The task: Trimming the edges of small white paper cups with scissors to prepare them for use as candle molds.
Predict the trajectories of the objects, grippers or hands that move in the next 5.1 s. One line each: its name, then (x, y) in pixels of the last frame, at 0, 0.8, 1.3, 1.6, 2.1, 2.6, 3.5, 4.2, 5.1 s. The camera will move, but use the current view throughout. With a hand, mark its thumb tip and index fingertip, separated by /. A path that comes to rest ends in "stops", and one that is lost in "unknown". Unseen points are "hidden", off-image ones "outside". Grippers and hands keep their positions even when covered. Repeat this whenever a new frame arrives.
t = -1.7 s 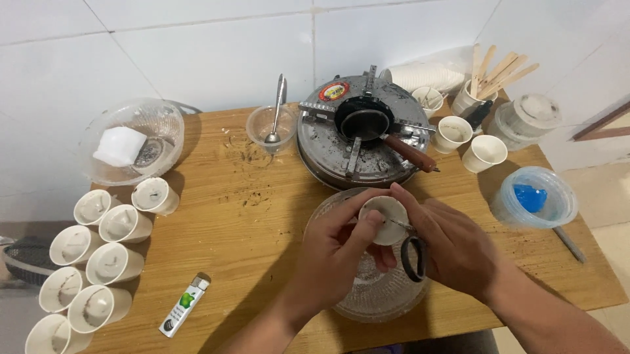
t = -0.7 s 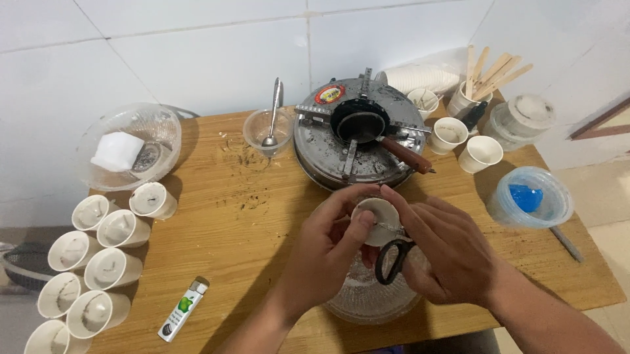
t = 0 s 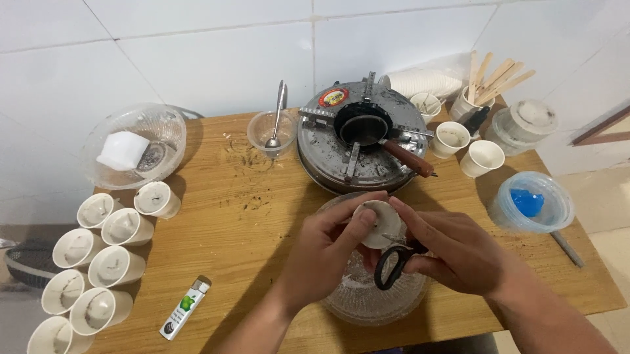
small white cup-shaped wax candle: (379, 224) (379, 228) (375, 225) (376, 224) (374, 223) (373, 223) (365, 225) stops
right hand: (409, 267)/(397, 204) (411, 264)/(396, 208) (406, 267)/(392, 205) (406, 261)/(392, 208) (405, 263)/(392, 206) (401, 266)/(390, 207) (399, 262)/(387, 212) (393, 268)/(386, 206) (395, 267)/(386, 207)

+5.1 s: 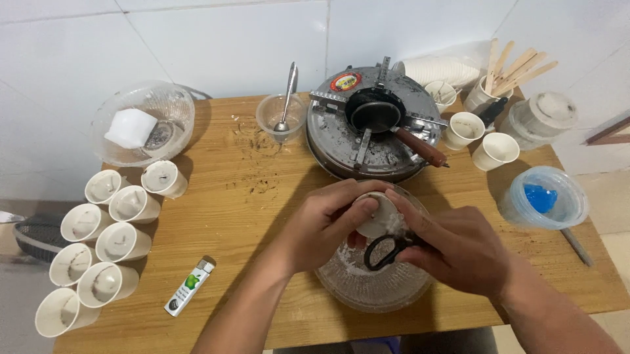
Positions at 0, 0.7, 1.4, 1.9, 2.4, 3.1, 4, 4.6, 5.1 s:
left hand: (372, 202)/(390, 191) (368, 194)/(378, 177) (375, 197)/(387, 194) (375, 198)/(387, 195) (377, 201)/(390, 197) (380, 203)/(391, 198) (380, 210)/(395, 199) (381, 217)/(396, 218) (373, 211)/(389, 173)

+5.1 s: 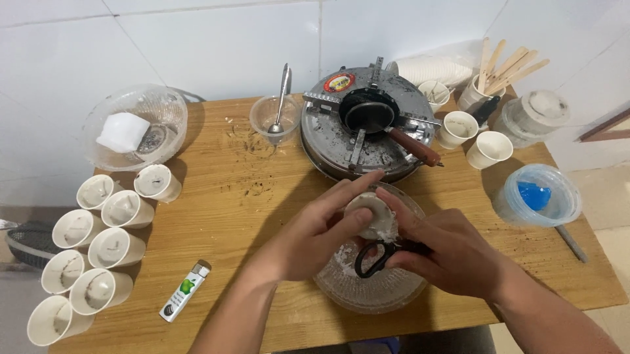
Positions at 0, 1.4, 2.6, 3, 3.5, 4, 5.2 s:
black-handled scissors: (390, 250) (394, 240) (400, 232) (391, 240) (394, 242) (396, 243) (393, 237)
left hand: (367, 212)/(383, 174) (373, 211)/(372, 179) (374, 208)/(392, 181) (370, 204)/(386, 177) (376, 207)/(392, 187) (376, 210)/(397, 192) (374, 204)/(388, 181)
right hand: (392, 261)/(386, 193) (393, 253)/(392, 191) (399, 247)/(399, 188) (392, 251)/(392, 182) (394, 253)/(394, 185) (398, 254)/(394, 191) (393, 249)/(394, 184)

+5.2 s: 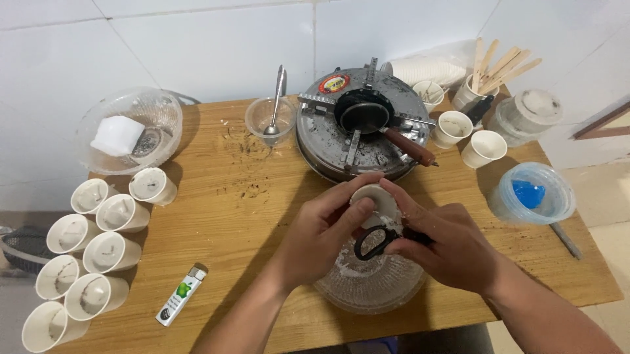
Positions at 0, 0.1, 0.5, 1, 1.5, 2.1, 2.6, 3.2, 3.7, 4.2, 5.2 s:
small white cup-shaped wax candle: (374, 207) (375, 207) (375, 213) (371, 209) (370, 213) (369, 219) (369, 205) (371, 209) (370, 211) (364, 212) (308, 161)
black-handled scissors: (389, 236) (389, 237) (392, 234) (387, 238) (389, 243) (395, 237) (385, 238) (388, 233) (387, 241) (390, 233) (398, 213)
left hand: (369, 204)/(383, 181) (368, 204)/(384, 182) (366, 207)/(385, 188) (367, 198)/(367, 199) (364, 200)/(367, 200) (364, 205)/(370, 207) (361, 199)/(377, 181) (361, 205)/(379, 183) (364, 206)/(376, 185) (358, 205)/(369, 184) (300, 157)/(307, 137)
right hand: (389, 248)/(389, 183) (389, 249)/(388, 184) (391, 248)/(386, 191) (386, 249)/(384, 185) (389, 254)/(386, 191) (394, 252)/(387, 201) (384, 251)/(380, 184) (390, 248)/(385, 187) (386, 252)/(381, 186) (387, 245)/(380, 193) (429, 236)/(426, 225)

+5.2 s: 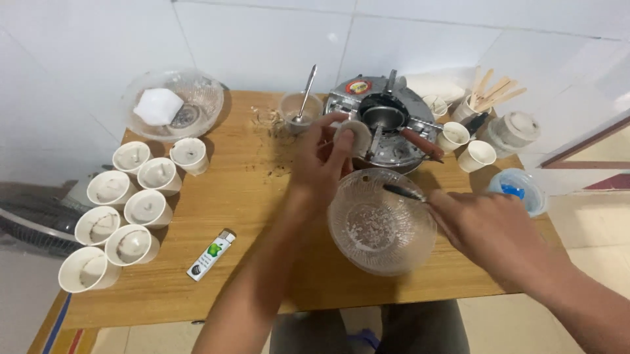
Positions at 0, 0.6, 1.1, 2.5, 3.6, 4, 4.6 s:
small white cup-shaped wax candle: (352, 139) (370, 158) (375, 163) (392, 175) (393, 180) (396, 182) (396, 185)
black-handled scissors: (413, 195) (439, 165) (442, 159) (419, 196) (414, 211) (411, 214) (411, 217)
left hand: (350, 133)/(352, 119) (366, 152)/(378, 143) (374, 158)/(382, 145) (394, 181)/(399, 158) (392, 184)/(397, 165) (394, 183)/(401, 164) (392, 179)/(405, 170)
right hand: (439, 214)/(437, 205) (447, 180)/(433, 201) (446, 165)/(423, 189) (427, 205)/(411, 165) (421, 222)/(408, 174) (419, 222)/(406, 171) (414, 226)/(404, 180)

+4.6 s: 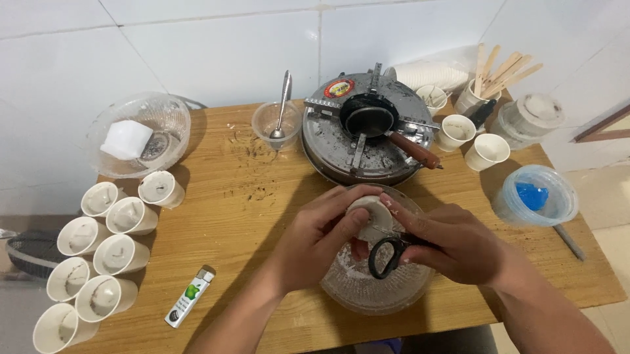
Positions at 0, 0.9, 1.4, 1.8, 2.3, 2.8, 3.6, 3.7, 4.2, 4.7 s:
small white cup-shaped wax candle: (370, 218) (369, 220) (367, 220) (370, 205) (367, 210) (370, 216) (369, 209) (368, 207) (372, 212) (375, 215)
black-handled scissors: (399, 247) (393, 247) (391, 243) (396, 233) (389, 243) (394, 243) (398, 241) (399, 240) (396, 248) (397, 241)
left hand: (363, 214)/(382, 197) (362, 214)/(378, 191) (360, 213)/(376, 189) (362, 212)/(368, 188) (358, 199)/(371, 178) (369, 203)/(381, 184) (361, 210)/(371, 174) (362, 209)/(370, 181) (370, 211)/(374, 182) (373, 212)/(380, 185)
right hand: (404, 257)/(387, 203) (397, 252)/(384, 208) (395, 248)/(383, 209) (398, 241)/(393, 196) (389, 249)/(381, 193) (396, 246)/(386, 199) (398, 249)/(393, 195) (399, 249)/(395, 191) (395, 252)/(390, 192) (398, 247)/(389, 198)

